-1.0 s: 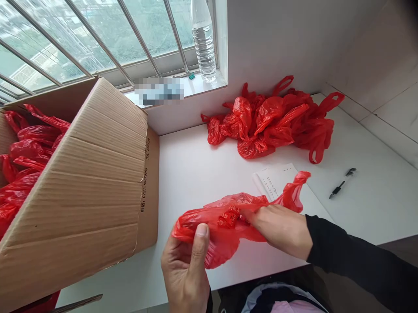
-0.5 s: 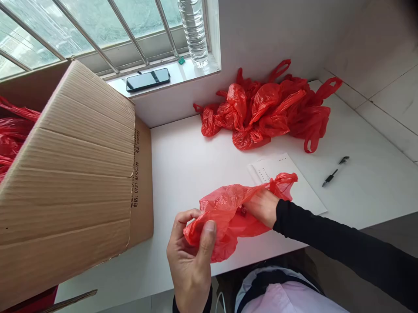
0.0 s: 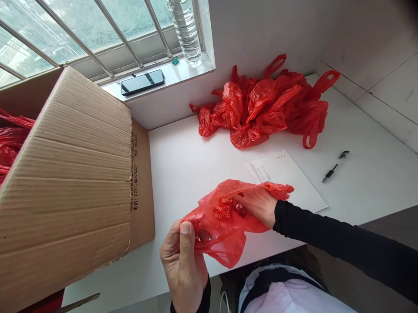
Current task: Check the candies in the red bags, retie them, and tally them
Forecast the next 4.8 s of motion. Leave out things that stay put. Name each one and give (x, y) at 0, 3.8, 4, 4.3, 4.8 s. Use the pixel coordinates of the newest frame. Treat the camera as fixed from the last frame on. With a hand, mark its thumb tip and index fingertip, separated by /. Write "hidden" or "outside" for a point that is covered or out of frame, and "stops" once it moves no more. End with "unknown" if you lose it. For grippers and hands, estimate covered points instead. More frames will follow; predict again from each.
red plastic bag of candies: (225, 219) (226, 262) (237, 278) (222, 254) (232, 244)
left hand: (186, 226)/(200, 236) (239, 264)/(244, 242) (211, 246)/(232, 225) (222, 248)/(227, 245) (208, 218)/(215, 209)

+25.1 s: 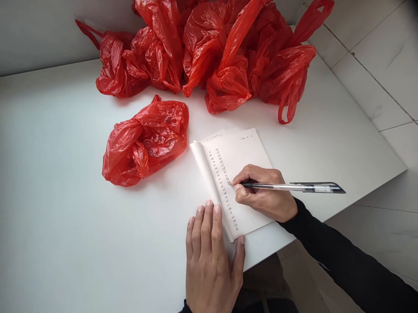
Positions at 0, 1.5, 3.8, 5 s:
red plastic bag of candies: (146, 141) (120, 140) (86, 251) (13, 279)
black and clear pen: (287, 186) (350, 77) hidden (308, 195)
left hand: (235, 235)/(218, 208) (129, 178)/(114, 156) outside outside/(15, 244)
right hand: (240, 188)/(235, 189) (248, 142)/(246, 145) (87, 211)/(120, 176) (64, 200)/(99, 163)

